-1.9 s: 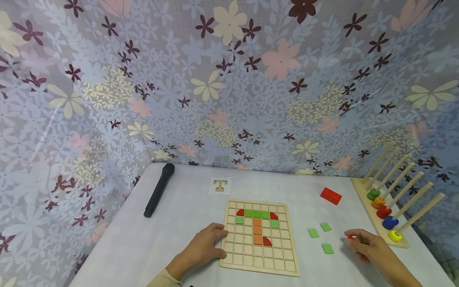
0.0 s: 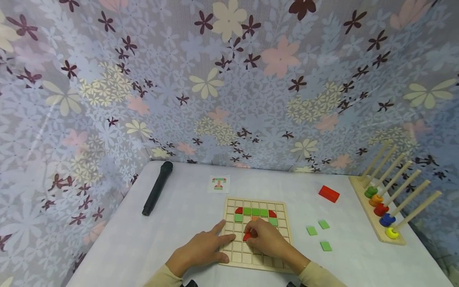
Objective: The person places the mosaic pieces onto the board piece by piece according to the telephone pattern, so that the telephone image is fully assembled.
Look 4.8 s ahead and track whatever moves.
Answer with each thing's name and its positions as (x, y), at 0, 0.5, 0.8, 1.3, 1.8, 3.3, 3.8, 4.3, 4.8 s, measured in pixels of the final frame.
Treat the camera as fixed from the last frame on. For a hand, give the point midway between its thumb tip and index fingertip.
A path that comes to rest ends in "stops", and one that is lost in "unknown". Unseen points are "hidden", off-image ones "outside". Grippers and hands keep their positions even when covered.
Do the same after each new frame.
green square tile: (323, 224) (323, 224) (323, 224) (323, 224) (323, 224) (303, 213) (279, 227) (268, 249) (267, 249)
right hand: (252, 237) (252, 236) (253, 236) (311, 212) (329, 219) (306, 212) (284, 228) (274, 249) (272, 250)

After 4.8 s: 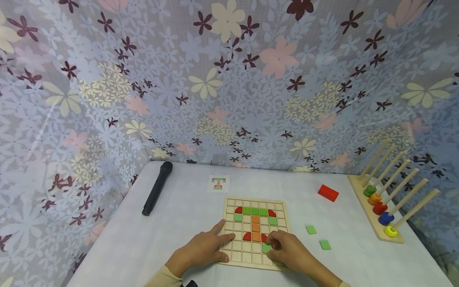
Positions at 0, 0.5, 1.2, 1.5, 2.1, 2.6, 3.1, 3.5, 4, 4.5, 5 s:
green square tile: (325, 245) (325, 245) (325, 245) (325, 245) (326, 245) (330, 239) (327, 228) (306, 222) (272, 230) (256, 247) (256, 246)
right hand: (271, 249) (272, 240) (330, 228) (330, 234) (329, 244) (333, 237) (327, 225) (309, 220) (276, 231) (262, 248) (260, 246)

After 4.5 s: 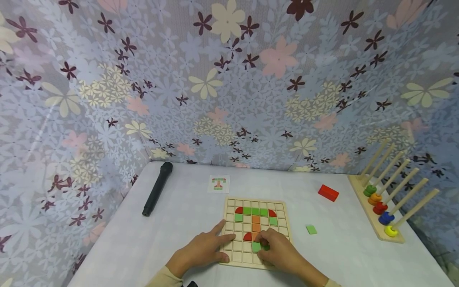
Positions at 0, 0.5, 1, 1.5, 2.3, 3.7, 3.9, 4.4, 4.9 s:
green square tile: (311, 230) (311, 230) (311, 230) (311, 230) (311, 230) (309, 211) (303, 207) (288, 205) (258, 222)
right hand: (262, 249) (260, 247) (263, 248) (311, 212) (315, 222) (310, 208) (307, 204) (292, 204) (263, 220)

